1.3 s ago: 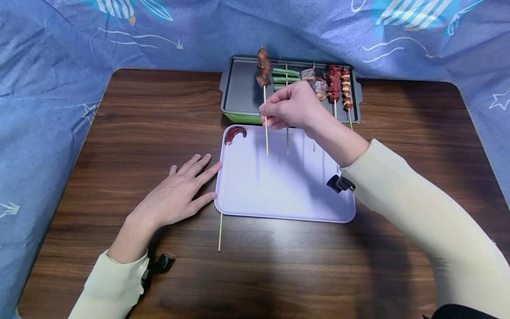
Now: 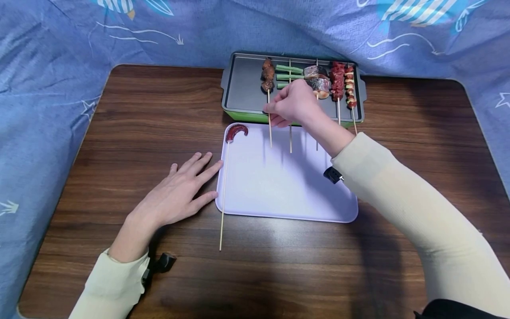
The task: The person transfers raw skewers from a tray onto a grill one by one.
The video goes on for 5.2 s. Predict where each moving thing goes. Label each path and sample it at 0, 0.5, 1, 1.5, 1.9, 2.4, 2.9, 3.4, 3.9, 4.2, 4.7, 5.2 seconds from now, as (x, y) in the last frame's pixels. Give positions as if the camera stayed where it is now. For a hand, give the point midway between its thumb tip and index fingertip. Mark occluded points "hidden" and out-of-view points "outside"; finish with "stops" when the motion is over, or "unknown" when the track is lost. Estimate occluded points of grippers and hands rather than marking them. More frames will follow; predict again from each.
red octopus tentacle skewer: (225, 179) (225, 179) (225, 179) (225, 179) (225, 179) (225, 179) (230, 179) (230, 189) (222, 190) (220, 172) (234, 105) (242, 97)
right hand: (264, 108) (266, 111) (261, 120) (232, 187) (225, 196) (220, 197) (227, 195) (230, 209) (223, 217) (221, 205) (231, 136) (238, 116)

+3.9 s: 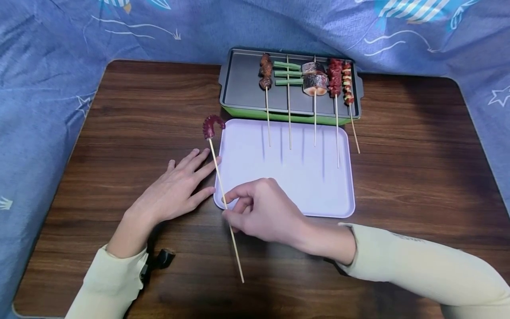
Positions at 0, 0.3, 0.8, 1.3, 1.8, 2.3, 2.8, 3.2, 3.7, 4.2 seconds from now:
red octopus tentacle skewer: (221, 186) (219, 168) (233, 101) (240, 94) (244, 96) (242, 102) (241, 103) stops
right hand: (222, 212) (220, 199) (230, 131) (237, 111) (240, 109) (239, 111) stops

